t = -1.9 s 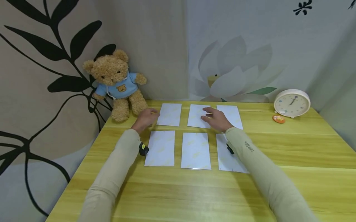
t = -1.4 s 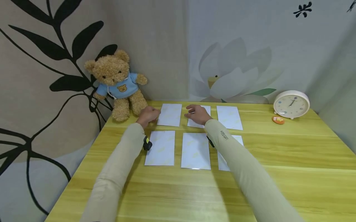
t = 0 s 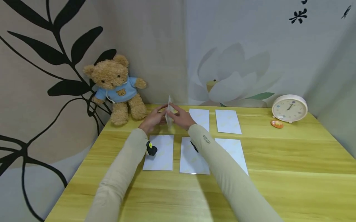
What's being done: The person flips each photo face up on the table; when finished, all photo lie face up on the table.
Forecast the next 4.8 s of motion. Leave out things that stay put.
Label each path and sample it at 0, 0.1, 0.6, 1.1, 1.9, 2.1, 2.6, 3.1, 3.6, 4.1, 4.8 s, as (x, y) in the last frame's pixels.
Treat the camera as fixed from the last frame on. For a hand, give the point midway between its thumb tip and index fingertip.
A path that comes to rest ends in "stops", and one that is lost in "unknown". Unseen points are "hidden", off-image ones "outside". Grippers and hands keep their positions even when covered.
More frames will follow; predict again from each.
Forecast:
sunflower photo: (200, 119) (200, 119) (200, 119) (200, 119) (200, 119) (200, 119) (200, 119) (199, 120) (198, 117) (197, 114) (196, 111)
left hand: (165, 106) (166, 105) (163, 104) (159, 105) (157, 112) (158, 112) (171, 109) (188, 116) (185, 110) (191, 107) (193, 111)
right hand: (165, 106) (165, 105) (171, 105) (179, 108) (176, 114) (177, 114) (195, 110) (204, 118) (193, 112) (192, 109) (200, 107)

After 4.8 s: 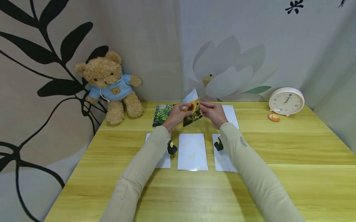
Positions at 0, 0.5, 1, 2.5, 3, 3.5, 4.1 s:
sunflower photo: (192, 108) (195, 113) (193, 116) stops
salad bowl photo: (229, 115) (229, 115) (229, 115) (225, 117) (227, 112) (226, 110) (221, 105)
left hand: (189, 108) (184, 109) (185, 110) (218, 115) (215, 108) (221, 106) (222, 105)
right hand: (197, 104) (202, 113) (199, 113) (228, 122) (221, 109) (220, 107) (227, 103)

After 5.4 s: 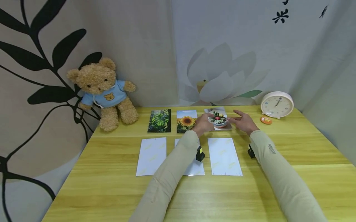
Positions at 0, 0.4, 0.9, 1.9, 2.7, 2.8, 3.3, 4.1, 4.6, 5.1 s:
croissant and coffee photo: (152, 156) (152, 156) (152, 156) (152, 156) (152, 148) (153, 148) (149, 151) (149, 151) (149, 156) (151, 157)
left hand: (210, 123) (207, 120) (164, 120) (141, 150) (142, 139) (144, 139) (145, 136) (137, 143) (137, 146) (141, 147)
right hand: (227, 113) (229, 113) (216, 120) (158, 150) (144, 144) (145, 142) (147, 138) (161, 140) (162, 147) (163, 147)

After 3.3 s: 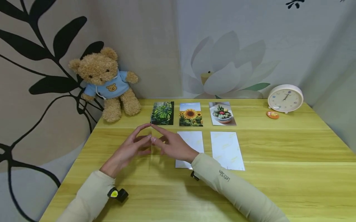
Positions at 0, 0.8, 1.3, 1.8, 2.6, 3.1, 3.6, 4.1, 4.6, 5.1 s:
yellow ginkgo leaf photo: (191, 147) (191, 147) (191, 147) (191, 147) (191, 147) (186, 147) (185, 146) (185, 142) stops
left hand: (147, 130) (138, 136) (139, 139) (142, 140) (177, 146) (171, 135) (182, 136) (184, 135) (180, 140) (176, 142)
right hand: (148, 131) (162, 133) (164, 140) (165, 141) (195, 152) (184, 144) (181, 136) (187, 132) (195, 133) (199, 136)

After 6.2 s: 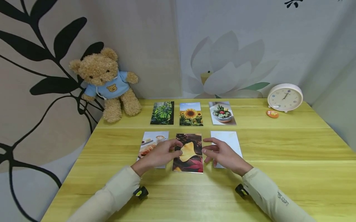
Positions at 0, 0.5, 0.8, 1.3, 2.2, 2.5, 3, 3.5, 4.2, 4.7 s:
berry pancakes photo: (227, 148) (227, 148) (227, 148) (222, 146) (233, 148) (230, 147) (231, 144) (236, 148) (234, 140) (232, 152)
left hand: (180, 148) (190, 147) (214, 148) (218, 145) (222, 153) (223, 150) (219, 139) (228, 135) (225, 140) (223, 148)
right hand: (199, 145) (206, 146) (228, 150) (230, 149) (237, 146) (233, 147) (221, 141) (228, 136) (242, 133) (240, 144)

